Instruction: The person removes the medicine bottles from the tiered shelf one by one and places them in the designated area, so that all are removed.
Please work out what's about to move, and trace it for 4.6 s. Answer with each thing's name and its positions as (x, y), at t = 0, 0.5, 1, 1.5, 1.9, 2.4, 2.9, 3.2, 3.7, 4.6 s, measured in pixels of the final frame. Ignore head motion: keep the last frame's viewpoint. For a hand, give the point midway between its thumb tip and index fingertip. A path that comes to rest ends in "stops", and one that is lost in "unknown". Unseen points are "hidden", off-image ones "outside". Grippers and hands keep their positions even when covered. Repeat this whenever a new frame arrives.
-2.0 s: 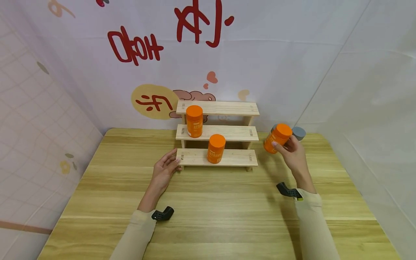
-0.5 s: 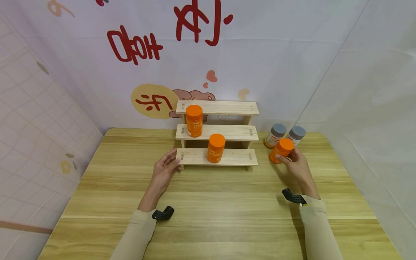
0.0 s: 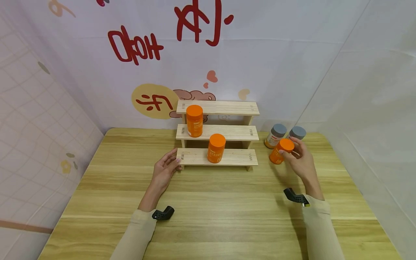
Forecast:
right hand: (287, 143) (287, 138) (275, 137) (258, 136) (247, 133) (228, 132) (216, 125) (210, 121) (202, 115) (192, 115)

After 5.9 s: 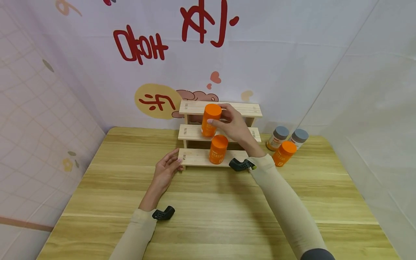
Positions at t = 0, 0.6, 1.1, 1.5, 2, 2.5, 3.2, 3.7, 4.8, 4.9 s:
tall orange medicine bottle: (211, 120) (222, 120) (231, 123) (240, 125) (253, 127) (267, 130) (286, 133) (300, 135) (317, 141) (316, 143)
right hand: (210, 113) (222, 114) (231, 117) (241, 118) (255, 121) (271, 124) (291, 128) (304, 130) (324, 136) (323, 137)

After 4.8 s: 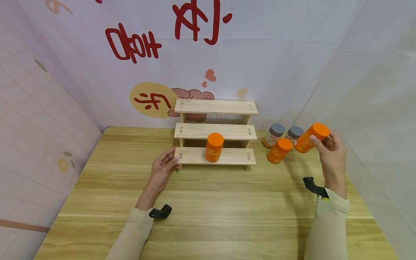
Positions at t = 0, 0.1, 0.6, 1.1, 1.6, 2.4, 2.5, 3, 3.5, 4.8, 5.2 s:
tall orange medicine bottle: (311, 138) (311, 140) (306, 146) (303, 151) stops
right hand: (319, 133) (318, 134) (312, 141) (307, 147) (307, 147) (306, 137) (304, 136) (294, 133) (278, 132) (238, 141) (227, 145)

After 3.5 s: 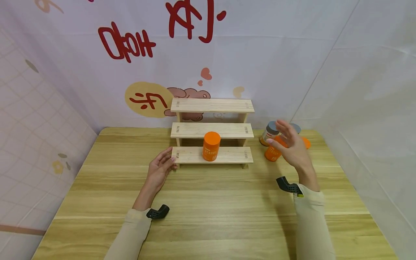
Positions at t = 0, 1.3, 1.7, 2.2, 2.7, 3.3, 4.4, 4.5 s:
orange medicine bottle: (211, 146) (211, 146) (211, 146) (211, 146) (211, 146) (215, 146) (236, 139) (239, 139)
right hand: (274, 130) (235, 140) (223, 143) (214, 148) (209, 148) (213, 146) (235, 140) (237, 140)

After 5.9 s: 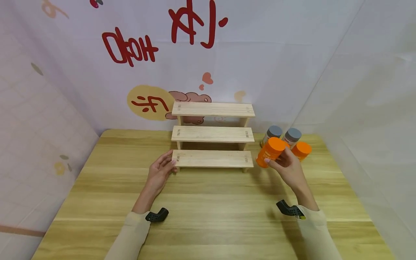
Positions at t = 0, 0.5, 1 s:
orange medicine bottle: (271, 152) (280, 163) (280, 169)
right hand: (271, 152) (279, 163) (280, 169)

